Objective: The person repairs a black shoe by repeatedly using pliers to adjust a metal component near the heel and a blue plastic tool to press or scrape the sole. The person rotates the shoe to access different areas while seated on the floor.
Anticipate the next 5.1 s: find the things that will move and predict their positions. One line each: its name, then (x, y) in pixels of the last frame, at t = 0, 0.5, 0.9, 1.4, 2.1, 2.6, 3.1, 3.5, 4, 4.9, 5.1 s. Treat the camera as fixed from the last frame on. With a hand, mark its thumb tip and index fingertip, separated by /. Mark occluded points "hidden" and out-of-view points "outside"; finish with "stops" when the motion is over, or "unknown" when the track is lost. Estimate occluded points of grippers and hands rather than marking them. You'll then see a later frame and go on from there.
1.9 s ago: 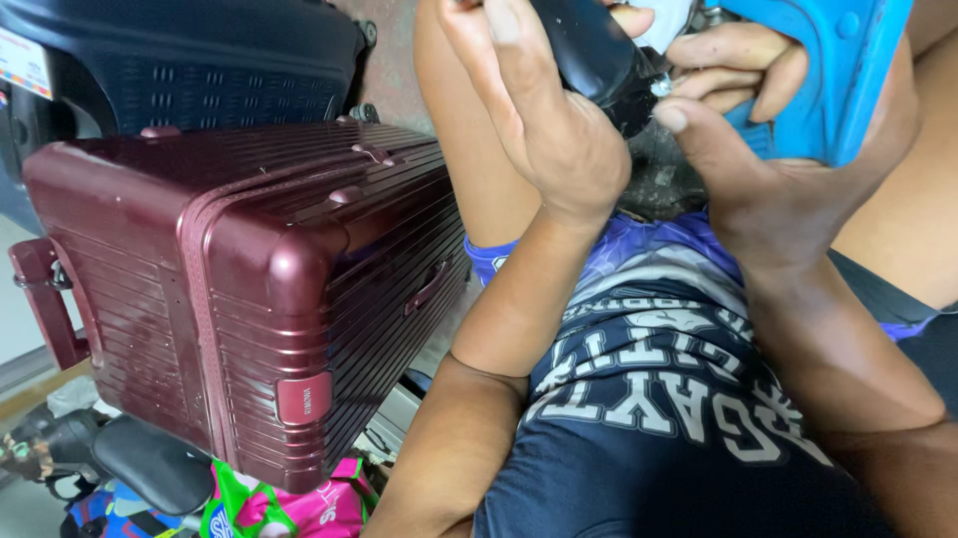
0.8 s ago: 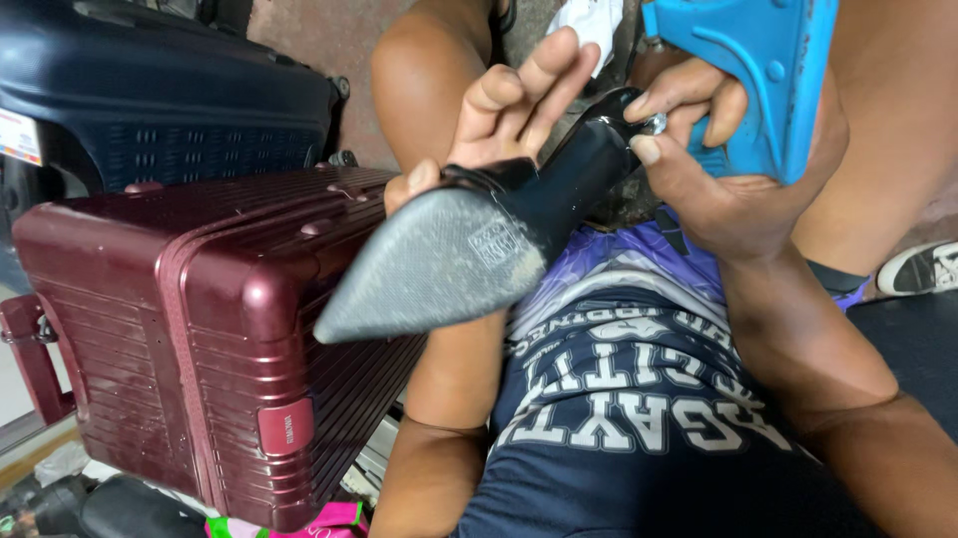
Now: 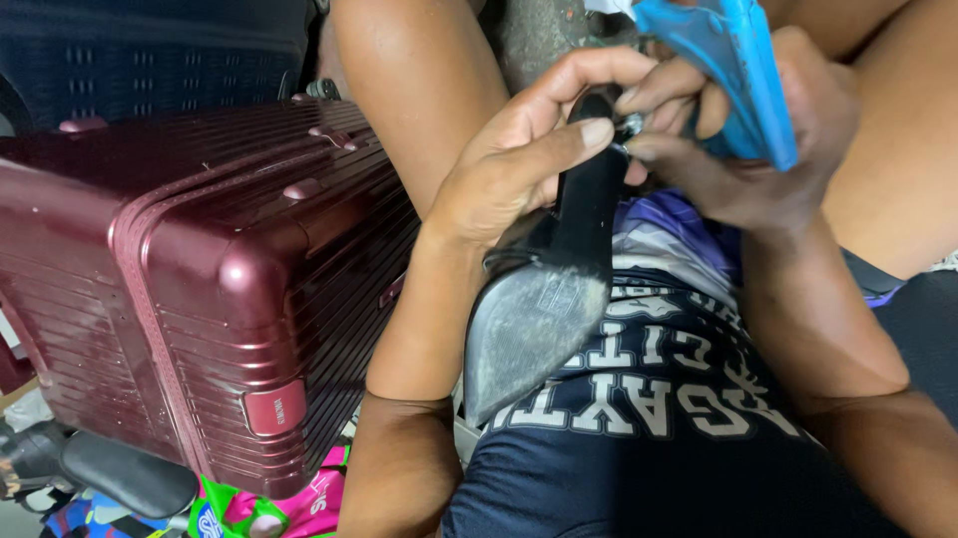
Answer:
black high-heeled shoe: (566, 254) (631, 131) (649, 101) (660, 87) (660, 71) (658, 88) (651, 107) (656, 89) stops
blue hacksaw: (733, 67) (784, 56) (757, 43) (743, 26) (731, 39) (733, 43) (692, 91) (691, 110) (772, 61) (693, 113) (733, 82)
left hand: (602, 132)/(640, 69) (595, 24)/(577, 16) (601, 7)/outside (621, 3)/outside outside (627, 5)/outside (626, 7)/outside outside (633, 4)/outside (624, 17)/(608, 3) (630, 1)/outside
right hand: (641, 138)/(701, 103) (771, 107)/(770, 130) (759, 88)/(753, 110) (745, 66)/(743, 93) (733, 74)/(733, 96) (730, 79)/(732, 91) (709, 143)/(732, 148) (717, 169)/(740, 165) (778, 112)/(760, 128) (720, 159)/(735, 163) (738, 132)/(744, 150)

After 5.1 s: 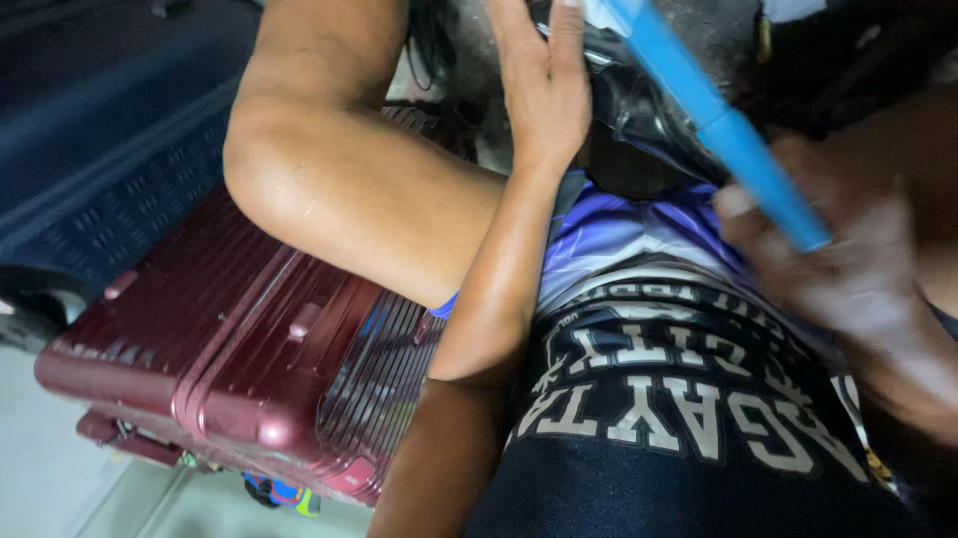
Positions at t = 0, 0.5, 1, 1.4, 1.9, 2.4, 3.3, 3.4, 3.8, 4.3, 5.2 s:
black high-heeled shoe: (636, 97) (641, 108) (650, 105) (633, 97) (643, 61) (661, 75) (634, 44) (626, 37) (635, 39) (603, 54) (562, 427)
blue hacksaw: (711, 117) (757, 97) (747, 81) (693, 124) (638, 107) (663, 128) (634, 99) (633, 93) (640, 98) (646, 89) hidden
left hand: outside outside outside/(572, 15) outside outside (577, 9)/outside (576, 7)/outside (570, 12)/(566, 13) (573, 9)/(572, 7) outside/(566, 18) (430, 324)/(470, 296)
right hand: (718, 193)/(733, 200) (765, 163)/(755, 184) (754, 151)/(766, 179) (763, 181)/(777, 205) (700, 197)/(701, 220) (688, 191)/(724, 212) (654, 138)/(690, 149) (661, 152)/(694, 164) (651, 148)/(685, 154) (661, 149)/(687, 151) (865, 156)/(878, 138)

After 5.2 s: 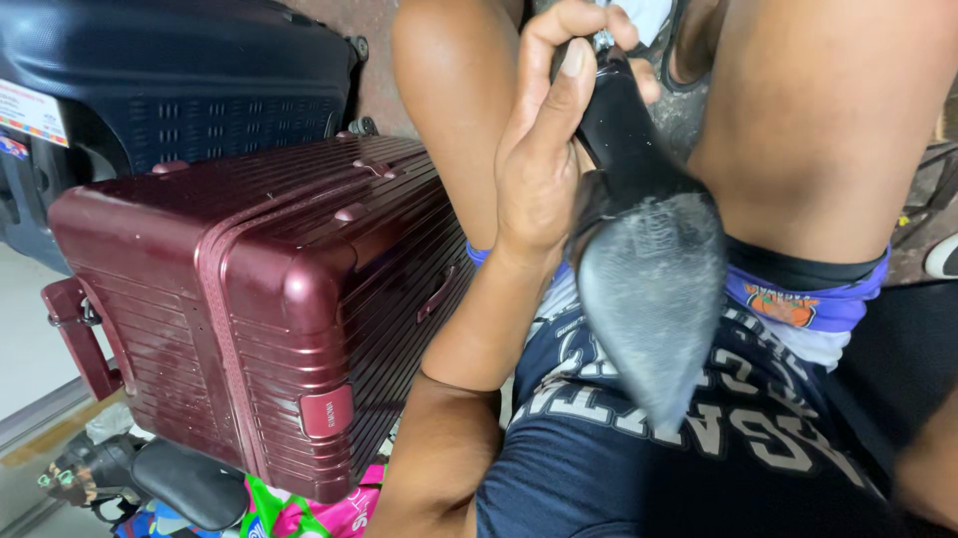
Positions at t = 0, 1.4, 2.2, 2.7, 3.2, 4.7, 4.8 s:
black high-heeled shoe: (636, 217) (576, 16) (604, 57) (703, 119) (663, 188) (642, 182) (640, 167)
left hand: (575, 60)/(603, 59) outside outside (700, 12)/outside (648, 171)/(606, 96) (618, 168)/(622, 128) (654, 168)/(658, 134)

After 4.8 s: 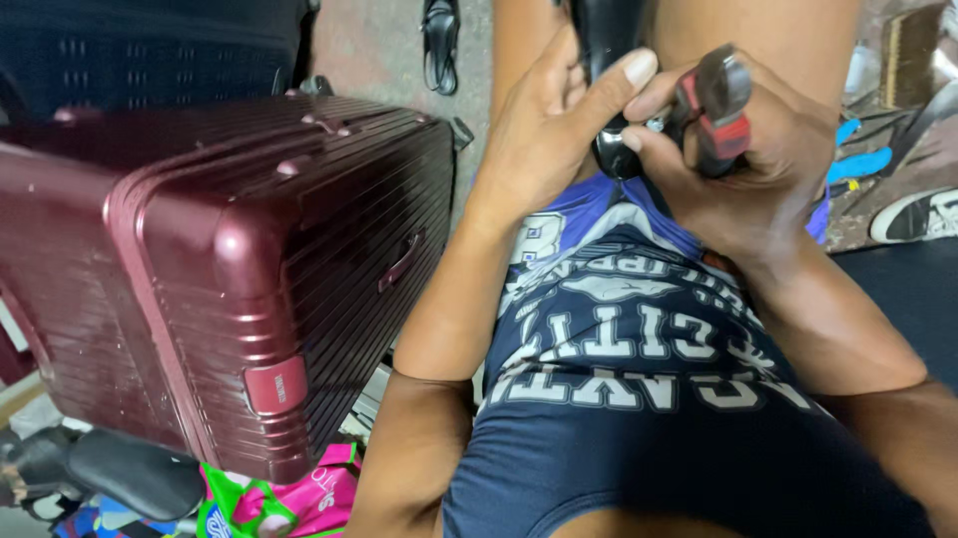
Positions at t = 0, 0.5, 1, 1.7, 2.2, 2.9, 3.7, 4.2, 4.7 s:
black high-heeled shoe: (614, 60) (601, 19) outside outside outside outside outside outside outside
red-handled cutting pliers: (716, 112) (713, 182) (638, 120) (633, 228) (623, 123) (622, 137) (631, 126) (641, 115) (628, 123)
left hand: (629, 61)/(630, 32) outside outside outside outside outside outside outside outside
right hand: (638, 127)/(659, 112) (704, 224)/(693, 218) (654, 174)/(627, 189) (647, 249)/(640, 233) (641, 169)/(602, 199) (649, 166)/(596, 198) (671, 157)/(611, 171) (685, 135)/(635, 189) (678, 156)/(625, 214)

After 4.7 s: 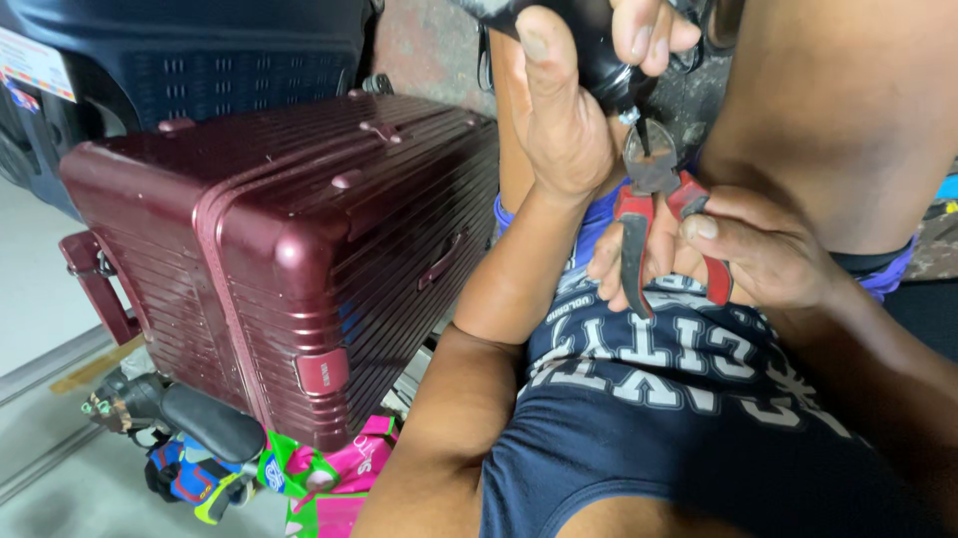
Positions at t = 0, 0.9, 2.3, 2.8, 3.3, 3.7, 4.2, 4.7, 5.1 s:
black high-heeled shoe: (596, 42) (601, 37) (634, 19) (626, 16) (623, 20) (620, 26) stops
red-handled cutting pliers: (656, 187) (658, 181) (663, 145) (665, 142) (668, 147) (668, 151) (689, 143) (656, 164) (653, 150)
left hand: (529, 36)/(630, 45) (553, 43)/(615, 27) outside outside/(631, 8) (578, 22)/(625, 8) (580, 22)/(621, 13) (580, 1)/(616, 8) outside/(631, 8) outside/(638, 19)
right hand: (700, 229)/(645, 270) (702, 211)/(654, 270) (707, 161)/(678, 223) (701, 156)/(652, 214) (668, 180)/(632, 220) (667, 178)/(641, 233) (688, 173)/(658, 218) (656, 212)/(619, 233) (663, 191)/(638, 223)

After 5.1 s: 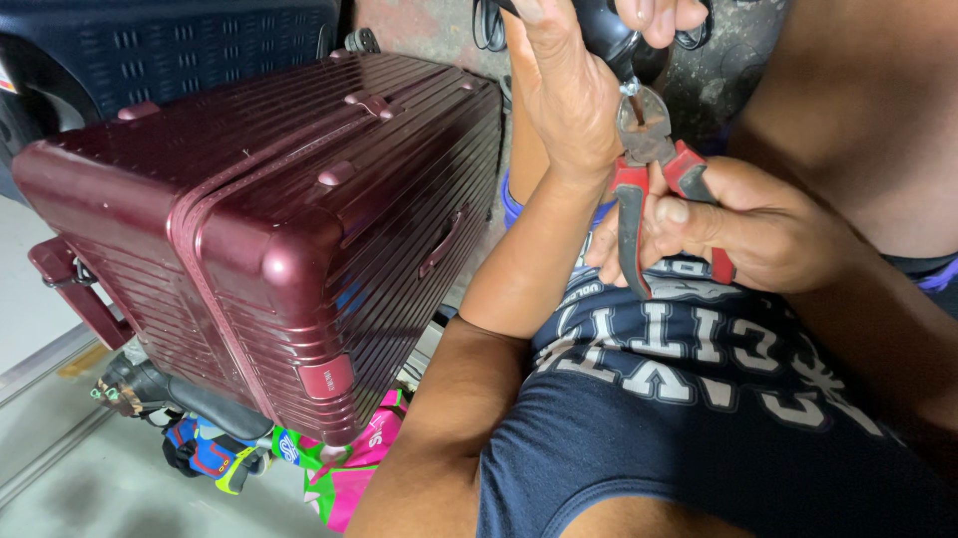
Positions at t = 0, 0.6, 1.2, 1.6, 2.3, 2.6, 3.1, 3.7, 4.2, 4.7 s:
black high-heeled shoe: (606, 30) (612, 33) (622, 33) (616, 27) (631, 27) (624, 24) (618, 28) (621, 21) (620, 27) (612, 27)
red-handled cutting pliers: (653, 158) (659, 159) (662, 164) (658, 163) (668, 158) (668, 165) (663, 166) (661, 168) stops
left hand: outside/(632, 19) (540, 14)/(622, 6) (558, 7)/(612, 5) (552, 15)/(599, 5) outside/(631, 2) (569, 7)/outside (560, 22)/(598, 12) (543, 18)/(654, 13) (555, 31)/(605, 28) (570, 43)/(600, 17)
right hand: (664, 206)/(638, 237) (671, 202)/(636, 229) (676, 210)/(648, 237) (672, 206)/(655, 238) (670, 205)/(630, 239) (677, 205)/(624, 254) (669, 200)/(631, 238) (667, 223)/(652, 252) (674, 219)/(663, 251) (681, 209)/(667, 256)

